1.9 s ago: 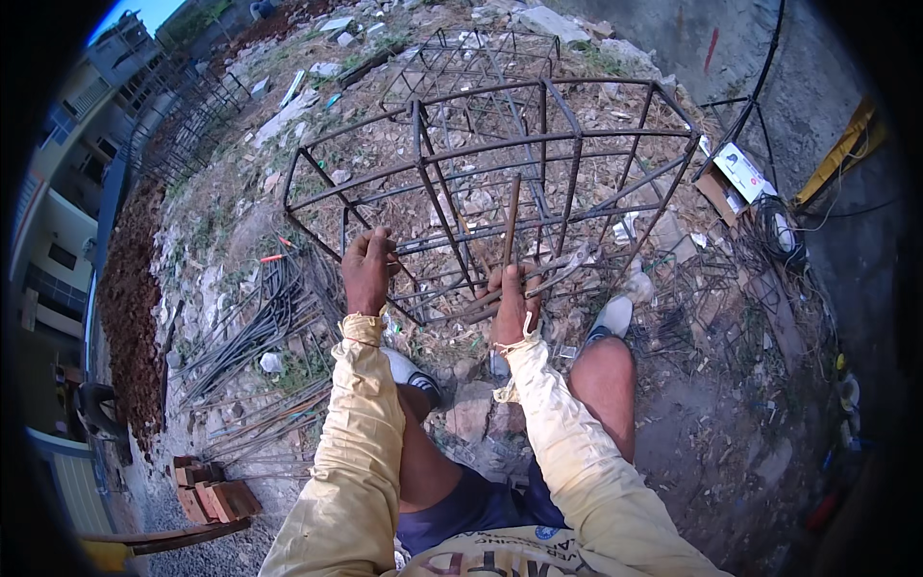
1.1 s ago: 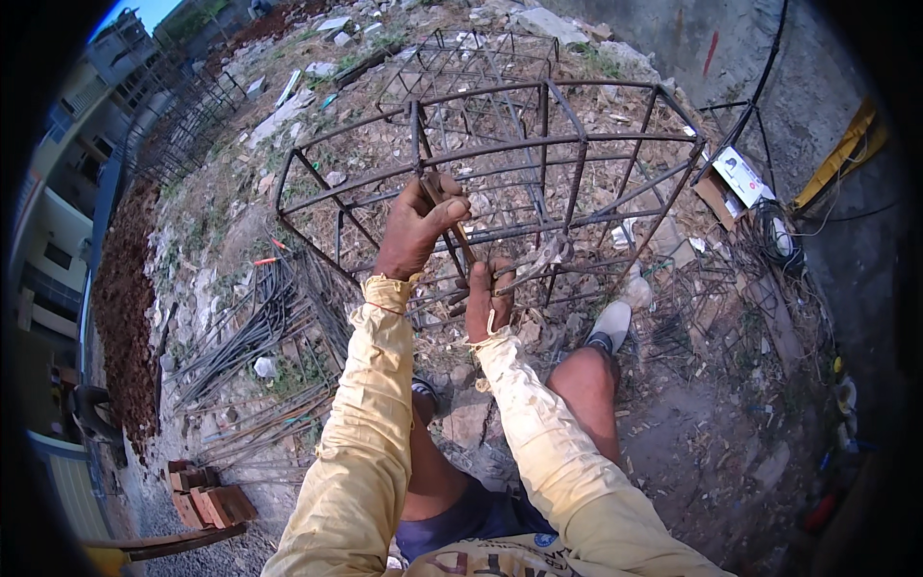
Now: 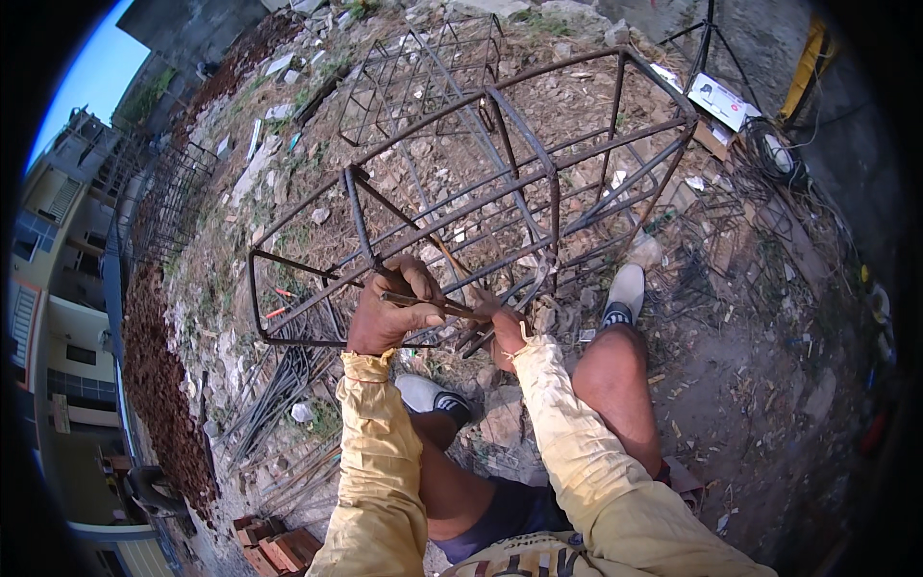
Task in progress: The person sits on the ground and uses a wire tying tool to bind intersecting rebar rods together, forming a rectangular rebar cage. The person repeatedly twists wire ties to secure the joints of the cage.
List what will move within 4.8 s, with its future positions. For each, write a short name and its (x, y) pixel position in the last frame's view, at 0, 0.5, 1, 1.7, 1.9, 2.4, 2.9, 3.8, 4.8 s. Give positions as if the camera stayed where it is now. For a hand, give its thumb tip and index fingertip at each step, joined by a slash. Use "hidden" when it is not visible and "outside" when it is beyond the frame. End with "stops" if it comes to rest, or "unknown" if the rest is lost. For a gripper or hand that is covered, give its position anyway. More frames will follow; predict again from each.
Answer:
rectangular rebar cage: (473, 199) (484, 225) (479, 215) (472, 213) (473, 213) (475, 224) (481, 231) (480, 246) (514, 316)
metal wire-tying pincers: (519, 304) (526, 323) (502, 323) hidden hidden hidden hidden hidden hidden
bent rusty rebar rod: (454, 309) (469, 353) (462, 311) (452, 312) (455, 311) (448, 303) (447, 288) (456, 286) (494, 339)
left hand: (443, 318)/(417, 294) (470, 392)/(468, 338) (453, 370)/(456, 298) (437, 297)/(442, 285) (435, 295)/(437, 283) (432, 309)/(443, 312) (358, 327)/(429, 322) (373, 352)/(424, 370) (570, 429)/(549, 414)
right hand: (482, 301)/(472, 293) (504, 318)/(490, 308) (484, 298)/(479, 296) (470, 296)/(469, 302) (470, 294)/(468, 301) (457, 295)/(456, 283) (453, 295)/(449, 280) (462, 304)/(456, 290) (505, 324)/(502, 311)

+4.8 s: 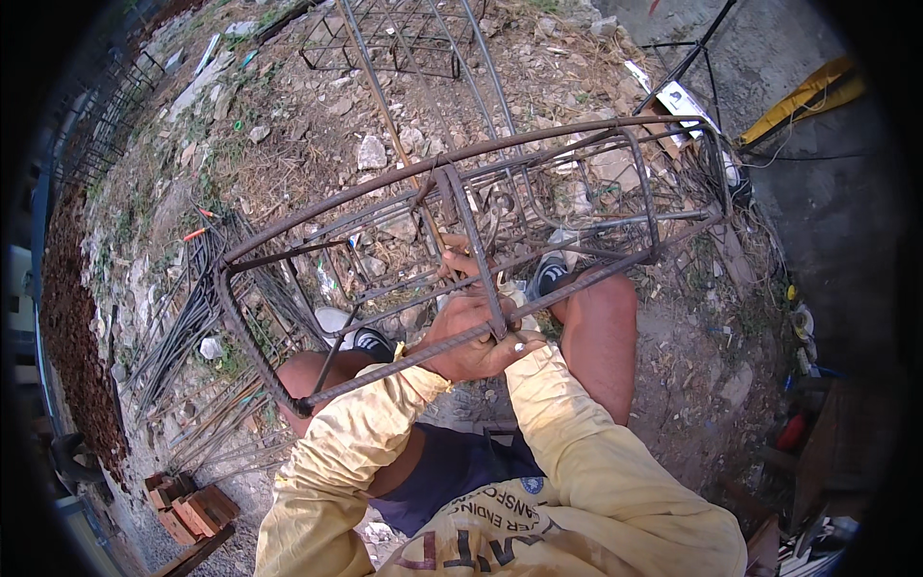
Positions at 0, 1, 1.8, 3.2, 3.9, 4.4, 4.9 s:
rectangular rebar cage: (469, 238) (488, 292) (500, 275) (449, 163) (439, 152) (449, 145) (442, 149)
metal wire-tying pincers: hidden (506, 320) (519, 319) (578, 321) (621, 260) (809, 79) (472, 192)
bent rusty rebar rod: (444, 260) (470, 282) (475, 267) (439, 205) (419, 241) (429, 241) hidden
left hand: (535, 348)/(512, 332) (562, 386)/(562, 357) (580, 382)/(569, 359) (481, 193)/(474, 209) (432, 162)/(427, 201) (415, 163)/(414, 196) (455, 190)/(448, 179)
right hand: (448, 253)/(444, 242) (496, 261)/(479, 271) (514, 277)/(500, 283) (560, 313)/(550, 314) (570, 245)/(563, 226) (728, 34)/outside (518, 234)/(502, 228)

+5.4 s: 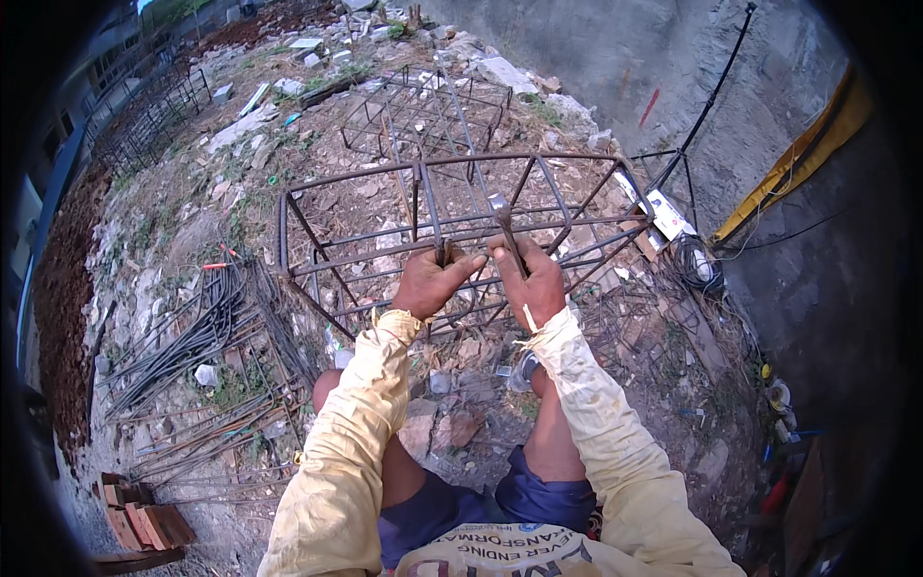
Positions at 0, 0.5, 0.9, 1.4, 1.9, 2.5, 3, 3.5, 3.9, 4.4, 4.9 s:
metal wire-tying pincers: (511, 239) (537, 216) (553, 290) (506, 250) (495, 230) (502, 229) (493, 230) (433, 221) (471, 231) (513, 258) (458, 306)
left hand: (476, 263)/(468, 268) (470, 255)/(469, 268) (465, 250)/(461, 271) (468, 254)/(472, 259) (428, 247)/(461, 243) (434, 243)/(458, 234) (451, 244)/(466, 236) (452, 244)/(477, 248) (443, 244)/(478, 236) (444, 232)/(470, 263) (449, 234)/(469, 261)
right hand: (498, 253)/(498, 245) (502, 250)/(522, 232) (519, 305)/(517, 288) (483, 269)/(483, 258) (462, 259)/(461, 258) (472, 257)/(468, 253) (470, 255)/(477, 232) (430, 240)/(438, 229) (454, 263)/(456, 247) (491, 259)/(484, 254) (450, 319)/(458, 306)

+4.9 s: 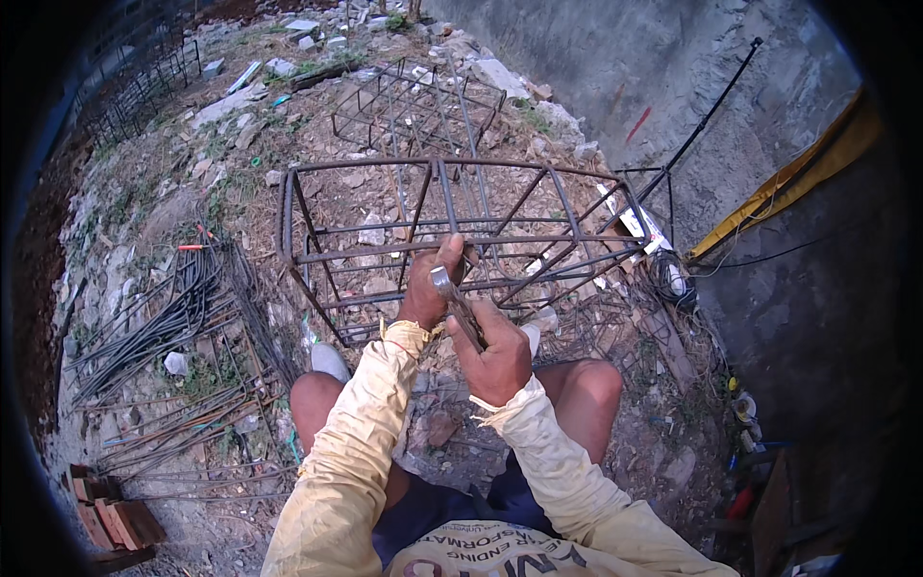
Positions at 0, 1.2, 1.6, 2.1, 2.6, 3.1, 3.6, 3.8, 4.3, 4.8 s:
rectangular rebar cage: (461, 242) (464, 239) (459, 243) (458, 245) (462, 244) (468, 254) (461, 272) (456, 296) (460, 328) (459, 319)
metal wire-tying pincers: (461, 309) (544, 304) (524, 297) (509, 296) (517, 282) (524, 314) (562, 372) (561, 402) (572, 434) (546, 428)
thin tie wire: hidden (352, 519) (339, 513) (482, 486) (631, 424) hidden hidden hidden hidden hidden
left hand: (454, 235)/(467, 263) (460, 235)/(464, 269) (455, 234)/(460, 268) (454, 236)/(463, 267) (456, 235)/(459, 274) (475, 256)/(478, 283) (511, 321)/(512, 319) (528, 355)/(519, 359) (521, 383)/(520, 380) (493, 367)/(497, 374)
right hand: (452, 322)/(460, 308) (535, 325)/(535, 309) (541, 313)/(526, 271) (536, 314)/(524, 263) (534, 307)/(542, 278) (528, 362)/(548, 322) (578, 390)/(578, 398) (573, 443)/(583, 448) (570, 474)/(586, 434) (552, 453)/(540, 452)

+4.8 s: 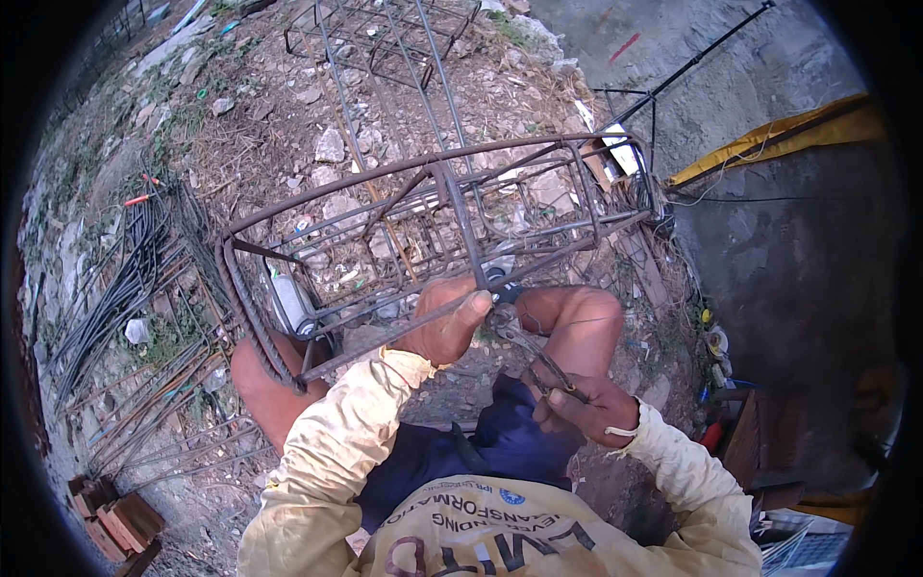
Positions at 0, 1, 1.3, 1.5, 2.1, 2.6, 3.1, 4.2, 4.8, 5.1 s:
rectangular rebar cage: (440, 238) (431, 234) (429, 231) (430, 227) (426, 217) (428, 211) (415, 190) stops
metal wire-tying pincers: (542, 364) (565, 313) (566, 304) (560, 321) (545, 326) (539, 335) (510, 331) (517, 329) (509, 346) (499, 341)
left hand: (486, 297)/(485, 302) (483, 310)/(473, 309) (481, 305)/(472, 308) (478, 295)/(476, 294) (435, 276)/(452, 272) (426, 275)/(443, 269) (536, 335)/(524, 310) (495, 346)/(514, 302) (500, 301)/(516, 311) (519, 310)/(525, 332)
right hand: (552, 393)/(535, 390) (627, 348)/(618, 284) (634, 329)/(620, 266) (611, 355)/(622, 316) (592, 374)/(613, 329) (583, 376)/(574, 373) (556, 377)/(551, 369) (543, 391)/(535, 348) (533, 335)/(506, 376) (529, 340)/(515, 385)

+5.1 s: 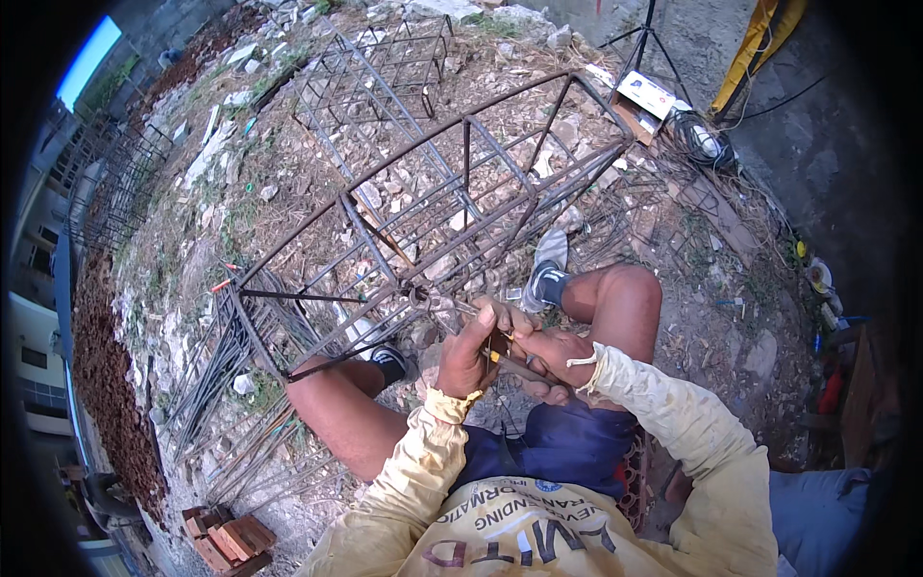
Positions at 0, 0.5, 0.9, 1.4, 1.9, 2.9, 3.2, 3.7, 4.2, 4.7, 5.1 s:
metal wire-tying pincers: (479, 339) (462, 292) (453, 304) (451, 285) (467, 314) (441, 371) (465, 362) (471, 356) (458, 349) (441, 344) (362, 333)
thin tie wire: hidden hidden (632, 396) (611, 318) (558, 363) (461, 432) (467, 424) (483, 431) (507, 436) (481, 388) (452, 330)
left hand: (482, 306)/(502, 325) (452, 258)/(478, 280) (444, 265)/(467, 281) (455, 254)/(480, 278) (461, 279)/(480, 291) (417, 369)/(426, 372) (443, 354)/(431, 354) (453, 335)/(450, 332) (447, 324)/(450, 322) (408, 323)/(436, 311) (371, 308)/(386, 309)
right hand: (517, 332)/(519, 380) (502, 331)/(514, 291) (490, 298)/(484, 350) (499, 332)/(509, 295) (499, 322)/(491, 355) (472, 398)/(480, 391) (481, 392)/(489, 395) (486, 400)/(493, 388) (467, 369)/(471, 362) (469, 367)/(457, 373) (521, 362)/(503, 367)

